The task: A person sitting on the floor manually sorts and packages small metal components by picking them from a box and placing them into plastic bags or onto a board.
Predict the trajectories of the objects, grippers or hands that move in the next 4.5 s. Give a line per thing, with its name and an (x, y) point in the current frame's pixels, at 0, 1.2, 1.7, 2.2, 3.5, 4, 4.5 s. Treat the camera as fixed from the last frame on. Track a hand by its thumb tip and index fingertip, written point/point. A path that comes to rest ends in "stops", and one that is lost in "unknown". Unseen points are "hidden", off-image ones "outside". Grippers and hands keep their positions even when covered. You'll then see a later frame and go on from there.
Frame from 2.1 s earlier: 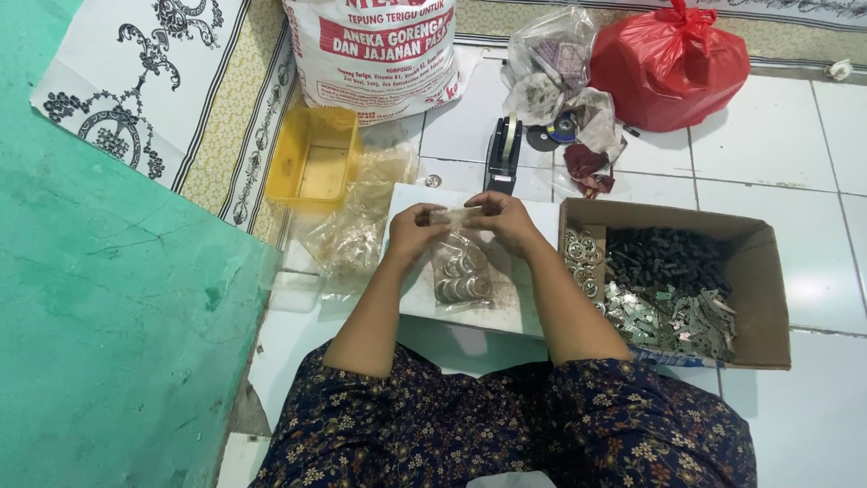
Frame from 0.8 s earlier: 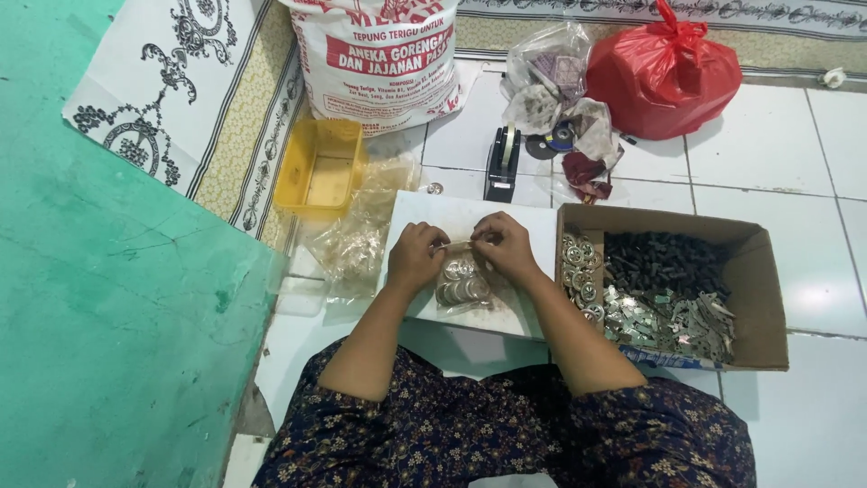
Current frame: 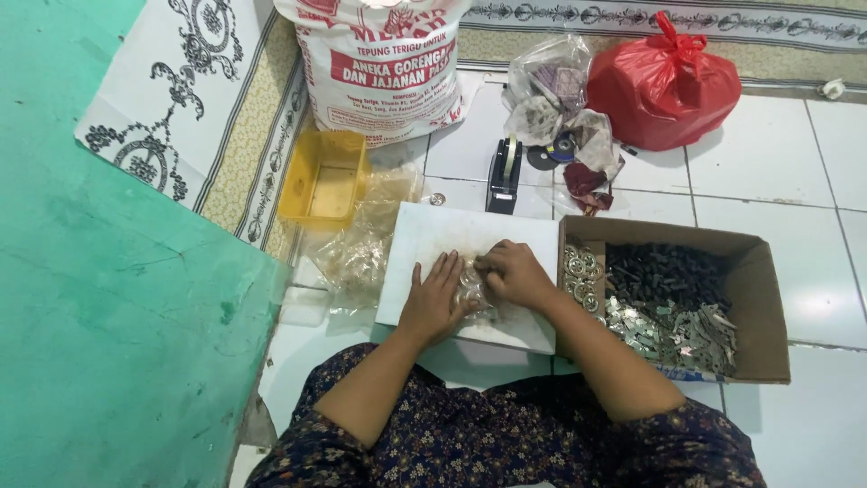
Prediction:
clear plastic bag of metal discs: (470, 285) (473, 284) (475, 285) (470, 282) (469, 287) (482, 266) (475, 275)
left hand: (469, 299)/(463, 261) (485, 307)/(463, 261) (483, 304)/(464, 255) (481, 302)/(452, 246) (450, 264)/(455, 243) (468, 263)/(472, 253) (438, 261)/(431, 263)
right hand: (490, 273)/(483, 269) (507, 206)/(521, 204) (557, 191)/(547, 199) (476, 267)/(474, 266) (487, 246)/(502, 242) (480, 283)/(498, 265) (508, 276)/(513, 265)

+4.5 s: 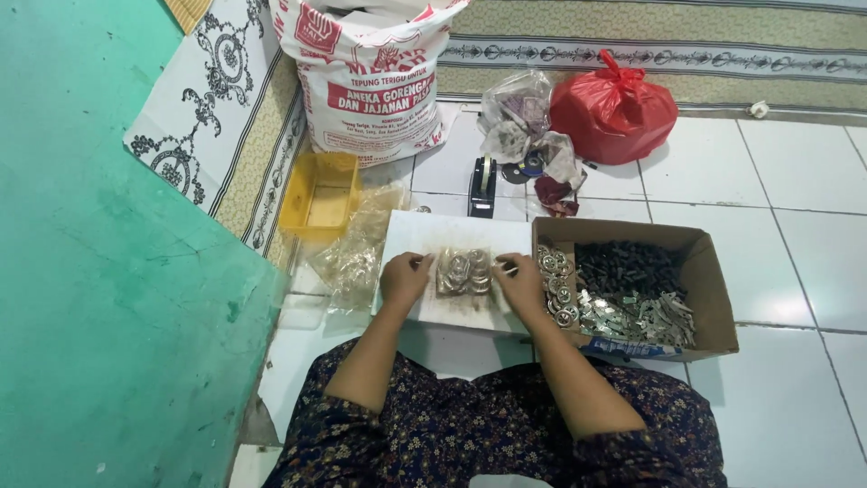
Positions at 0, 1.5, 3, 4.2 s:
clear plastic bag of metal discs: (463, 271) (379, 260) (316, 254) (294, 273)
left hand: (429, 259)/(423, 263) (368, 267)/(346, 255) (321, 294)/(318, 261) (554, 297)/(557, 291)
right hand: (493, 270)/(498, 261) (392, 257)/(397, 245) (327, 273)/(329, 263) (558, 300)/(560, 283)

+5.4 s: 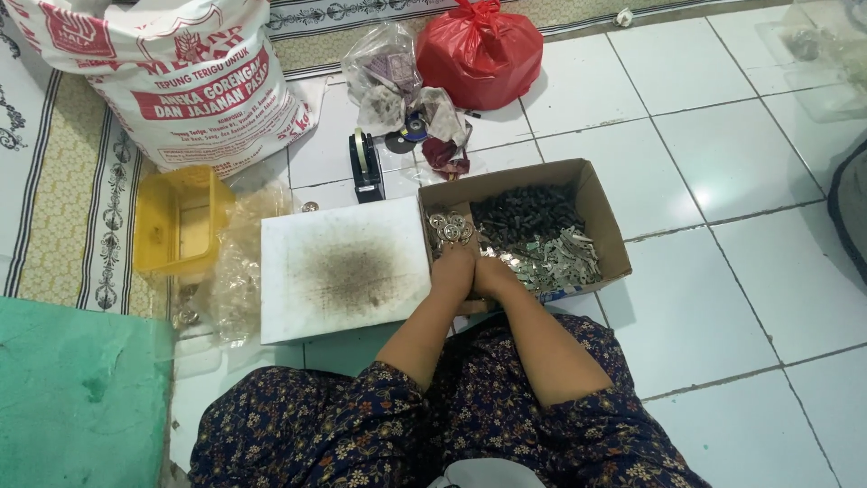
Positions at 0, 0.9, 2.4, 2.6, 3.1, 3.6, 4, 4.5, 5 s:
handful of round metal discs: hidden (454, 244) (338, 273) (341, 276) (341, 276) (341, 276) (341, 276) hidden hidden
handful of round metal discs: hidden hidden hidden hidden (453, 266) (458, 256) (418, 256) (351, 264) (348, 267)
left hand: (462, 260)/(462, 261) (450, 251)/(446, 240) (347, 297)/(333, 279) (328, 329)/(325, 299) (437, 273)/(439, 262) (454, 260)/(453, 252) (415, 259)/(404, 253) (358, 270)/(344, 264) (315, 252)/(315, 247)
right hand: (475, 281)/(479, 279) (473, 254)/(475, 235) (480, 268)/(480, 252) (467, 280)/(459, 265) (470, 288)/(467, 273) (464, 263)/(466, 248) (427, 257)/(429, 246) (369, 270)/(368, 256) (391, 257)/(385, 238)

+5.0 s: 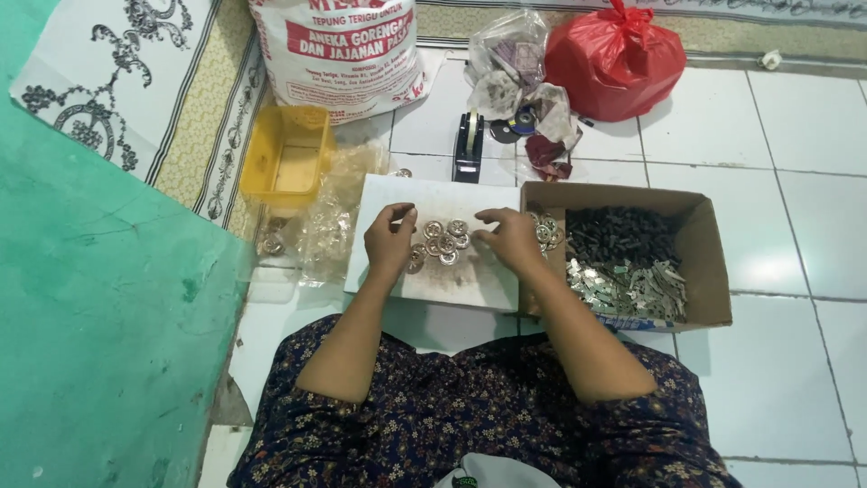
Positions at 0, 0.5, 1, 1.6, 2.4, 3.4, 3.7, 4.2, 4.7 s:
handful of round metal discs: hidden hidden hidden (558, 253) (450, 242) stops
left hand: (413, 214)/(411, 209) (533, 271)/(536, 270) (537, 275)/(537, 278) (538, 255)/(534, 246) (449, 250)/(434, 239) (452, 237)/(452, 225) (532, 276)/(532, 271) (527, 277)/(526, 281) (529, 271)/(529, 274)
right hand: (479, 238)/(477, 218) (549, 293)/(547, 274) (546, 296)/(546, 291) (552, 259)/(557, 247) (465, 241)/(466, 228) (551, 236)/(551, 226) (547, 292)/(546, 273) (543, 294)/(542, 286) (543, 287)/(542, 285)

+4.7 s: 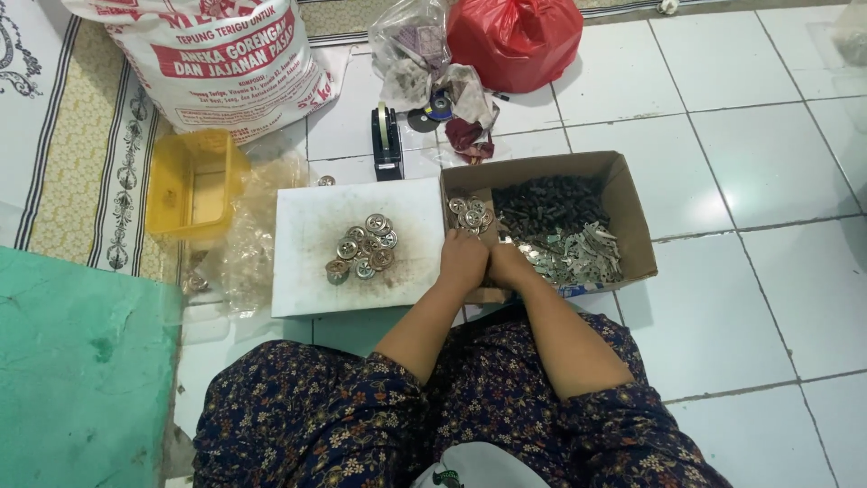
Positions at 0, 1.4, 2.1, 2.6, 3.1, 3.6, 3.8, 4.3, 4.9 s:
handful of round metal discs: hidden (385, 248) (381, 242) (378, 245) (372, 241) (367, 245) stops
left hand: (473, 254)/(475, 257) (381, 253)/(361, 243) (376, 249)/(375, 243) (373, 249)/(370, 241) (355, 249)/(350, 220) (333, 244)/(330, 221) (337, 242)/(335, 221) (417, 233)/(421, 216) (476, 256)/(469, 243)
right hand: (491, 266)/(490, 265) (380, 264)/(385, 238) (384, 250)/(384, 253) (387, 247)/(389, 243) (394, 243)/(384, 215) (396, 245)/(385, 218) (400, 239)/(384, 212) (507, 215)/(510, 191) (481, 272)/(488, 250)

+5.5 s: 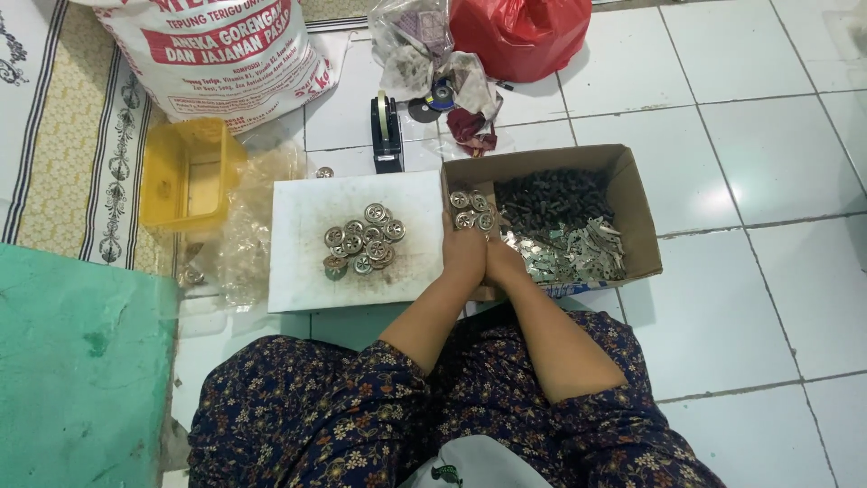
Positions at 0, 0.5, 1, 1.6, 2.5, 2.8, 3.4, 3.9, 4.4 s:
handful of round metal discs: hidden hidden (476, 224) (484, 222) (457, 219) (367, 234) (353, 247) stops
left hand: (477, 239)/(474, 243) (469, 232)/(477, 231) (459, 229)/(458, 202) (467, 232)/(467, 218) (460, 234)/(450, 216) (378, 247)/(367, 223) (357, 236)/(350, 218) (478, 239)/(480, 237) (470, 229)/(468, 228)
right hand: (479, 263)/(482, 258) (490, 265)/(488, 254) (485, 235)/(491, 212) (490, 234)/(497, 213) (463, 230)/(471, 208) (383, 246)/(389, 217) (445, 205)/(450, 185) (492, 239)/(494, 213) (482, 251)/(481, 232)

